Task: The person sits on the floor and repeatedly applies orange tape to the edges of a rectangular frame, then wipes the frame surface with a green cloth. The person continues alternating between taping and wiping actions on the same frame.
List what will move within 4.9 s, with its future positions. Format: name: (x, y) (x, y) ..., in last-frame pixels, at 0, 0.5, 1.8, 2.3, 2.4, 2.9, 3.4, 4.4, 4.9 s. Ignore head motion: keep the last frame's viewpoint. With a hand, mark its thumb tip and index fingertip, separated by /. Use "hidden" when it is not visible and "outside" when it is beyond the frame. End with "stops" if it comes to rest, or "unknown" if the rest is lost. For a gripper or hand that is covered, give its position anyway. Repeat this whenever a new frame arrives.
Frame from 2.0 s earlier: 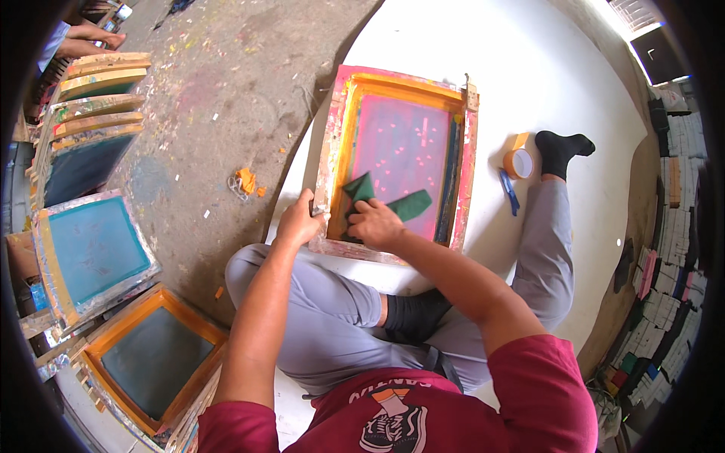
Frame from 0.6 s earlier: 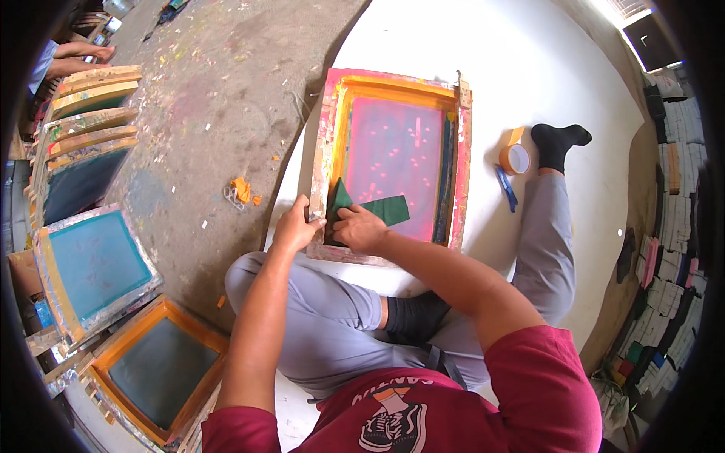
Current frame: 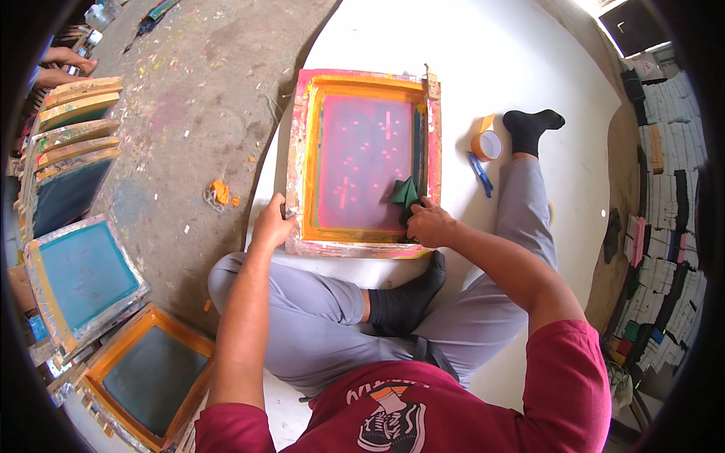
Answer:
green cloth: (406, 197) (411, 177) (395, 204) (338, 206) (342, 205) (343, 172) (375, 136) stops
orange tape roll: (486, 145) (486, 145) (486, 145) (486, 145) (486, 145) (486, 145) (486, 145) (472, 129) (410, 204)
left hand: (297, 219)/(284, 206) (299, 219)/(284, 207) (301, 224)/(287, 212) (302, 225)/(289, 212) (303, 226)/(289, 213) (302, 225)/(287, 212) (297, 226)/(282, 212) (288, 207)/(268, 198) (395, 175)/(382, 147)
right hand: (421, 239)/(416, 241) (420, 210)/(419, 208) (397, 244)/(398, 243) (329, 247)/(329, 247) (349, 245)/(351, 245) (367, 201)/(361, 196) (421, 161)/(427, 147) (469, 119)/(470, 124) (405, 174)/(398, 184)

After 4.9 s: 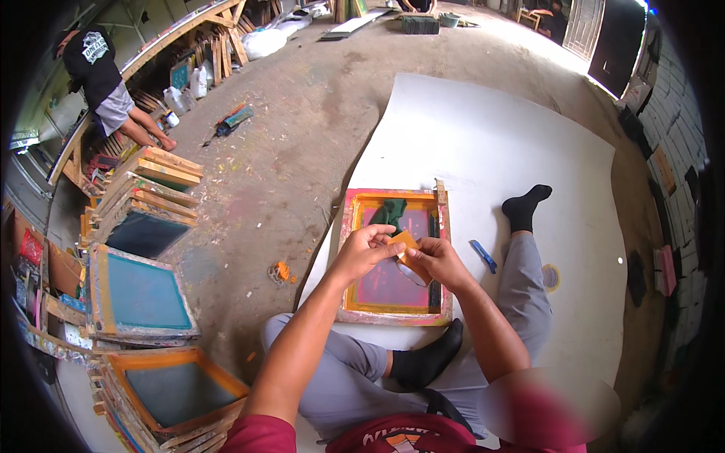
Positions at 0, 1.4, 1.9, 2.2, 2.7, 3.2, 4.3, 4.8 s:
orange tape roll: (412, 265) (458, 298) (468, 315) (464, 317) (463, 316) (462, 316) (473, 314) (473, 314)
strip of orange tape: hidden (399, 291) (401, 312) stops
left hand: (400, 245)/(395, 232) (350, 278)/(346, 285) (347, 304)/(342, 306) (348, 307)/(342, 309) (350, 312)/(343, 315) stops
right hand: (409, 247)/(408, 257) (448, 311)/(451, 287) (461, 326)/(465, 306) (462, 318)/(464, 313) (460, 321)/(463, 310) (460, 316)/(463, 312) (479, 255)/(488, 245) (484, 267)/(488, 266)

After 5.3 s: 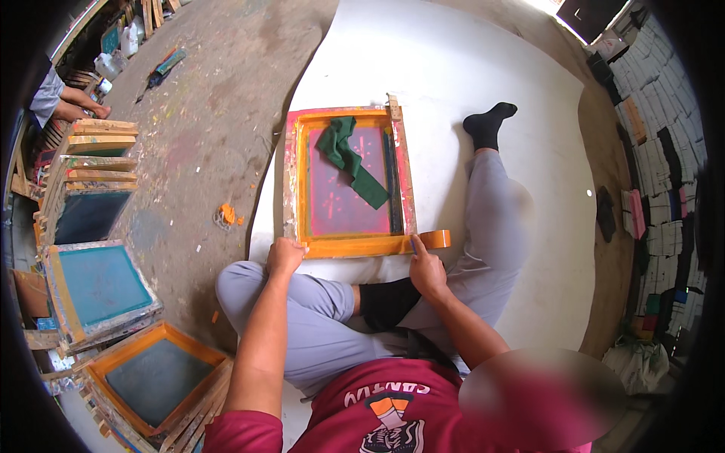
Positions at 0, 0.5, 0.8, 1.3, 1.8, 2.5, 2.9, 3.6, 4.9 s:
orange tape roll: (439, 239) (439, 239) (439, 239) (429, 239) (446, 189) (443, 151) stops
blue utility knife: (413, 245) (411, 244) (410, 254) (429, 226) (454, 180) (449, 172) stops
strip of orange tape: (357, 246) (357, 246) (358, 246) (360, 246) (356, 250) (360, 246) (351, 241) (338, 208) (351, 240)
left hand: (307, 249)/(301, 250) (307, 249)/(302, 250) (307, 249)/(302, 249) (307, 249)/(301, 248) (304, 252)/(297, 253) (307, 245)/(301, 248) (321, 241)/(312, 240) (269, 210)/(264, 212) (300, 242)/(293, 232)
right hand: (416, 258)/(416, 236) (414, 259)/(413, 237) (415, 270)/(413, 248) (426, 236)/(439, 232) (452, 190)/(459, 189) (415, 181)/(424, 166) (354, 245)/(355, 234) (401, 208)/(403, 206) (404, 237)/(407, 232)

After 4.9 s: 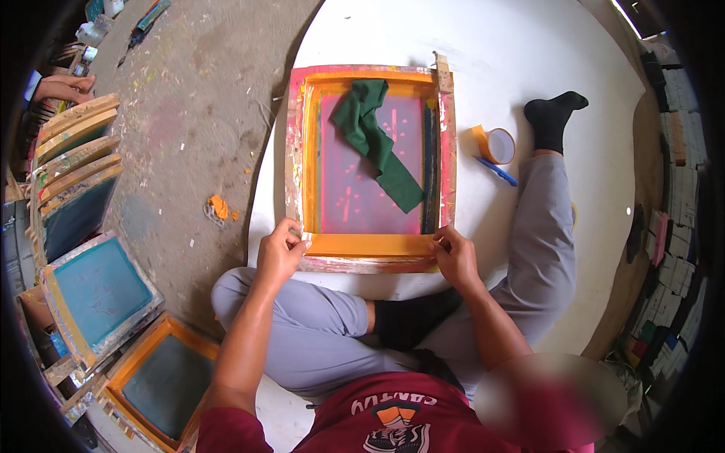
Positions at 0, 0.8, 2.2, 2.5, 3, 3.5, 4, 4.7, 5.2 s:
pink wooden screen-printing frame: (372, 169) (372, 169) (373, 171) (372, 168) (372, 170) (373, 170) (374, 168) (372, 156) (371, 142)
strip of orange tape: (370, 245) (372, 253) (372, 260) (372, 257) (371, 255) (371, 249) (379, 245) (370, 230) (370, 212)
left hand: (308, 242)/(300, 230) (315, 250)/(314, 249) (309, 257)/(311, 261) (307, 258)/(313, 258) (311, 260)/(309, 248) (323, 271)/(325, 251) (349, 270)/(356, 248) (322, 250)/(321, 236) (327, 232)/(322, 216)
right hand: (433, 245)/(438, 238) (435, 251)/(435, 247) (433, 259)/(431, 257) (433, 257)/(430, 255) (431, 261)/(434, 251) (421, 270)/(420, 249) (408, 267)/(406, 247) (413, 241)/(411, 230) (418, 223)/(418, 213)

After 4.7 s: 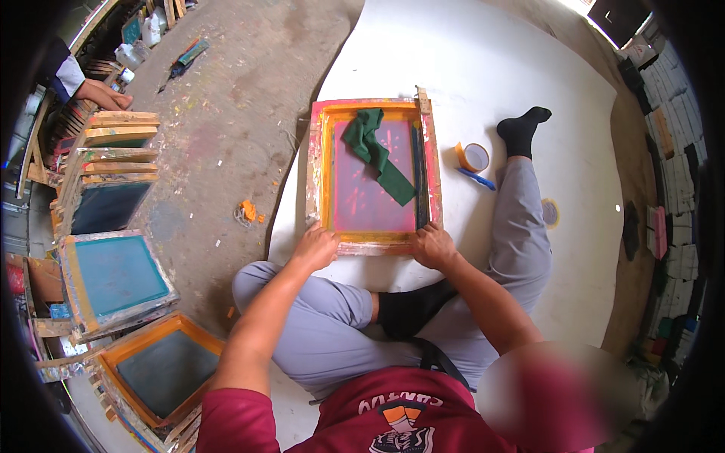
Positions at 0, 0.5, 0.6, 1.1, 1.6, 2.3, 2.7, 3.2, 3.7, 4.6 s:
pink wooden screen-printing frame: (375, 177) (375, 167) (375, 166) (373, 164) stops
green cloth: (375, 153) (375, 153) (375, 153) (375, 153) (375, 153) (375, 153) (375, 153) (375, 153) (363, 132) (343, 165)
strip of orange tape: (375, 239) (375, 234) (376, 232) (377, 229) (373, 229) (374, 232) (375, 234) (376, 227) (368, 211) (368, 211)
left hand: (333, 257)/(333, 244) (338, 242)/(334, 228) (338, 242)/(335, 227) (324, 230)/(325, 222) (319, 231)/(322, 228) (317, 237)/(320, 228) (319, 247)/(317, 225) (354, 267)/(348, 229) (352, 269)/(343, 234) (348, 264)/(335, 239)
right hand: (411, 245)/(409, 237) (416, 233)/(415, 225) (416, 234)/(416, 223) (425, 226)/(425, 218) (429, 227)/(426, 225) (432, 228)/(425, 224) (434, 239)/(432, 225) (421, 250)/(416, 225) (394, 163)/(387, 158) (340, 228)/(339, 224)

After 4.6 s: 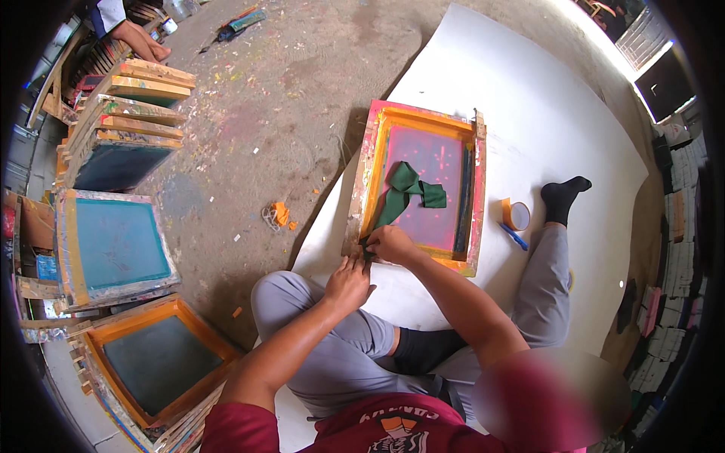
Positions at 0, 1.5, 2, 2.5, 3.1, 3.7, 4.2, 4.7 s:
green cloth: (406, 193) (404, 209) (403, 207) (405, 206) (405, 206) (429, 222) stops
left hand: (373, 287)/(366, 259) (356, 264)/(346, 247) (354, 264)/(347, 249) (353, 263)/(345, 247) (355, 263)/(343, 247) (352, 261)/(338, 241) (362, 263)/(336, 240) (361, 260)/(336, 239)
right hand: (372, 247)/(371, 243) (376, 258)/(379, 253) (366, 254)/(369, 248) (377, 256)/(377, 251) (370, 256)/(373, 249) (456, 268)/(458, 265) stops

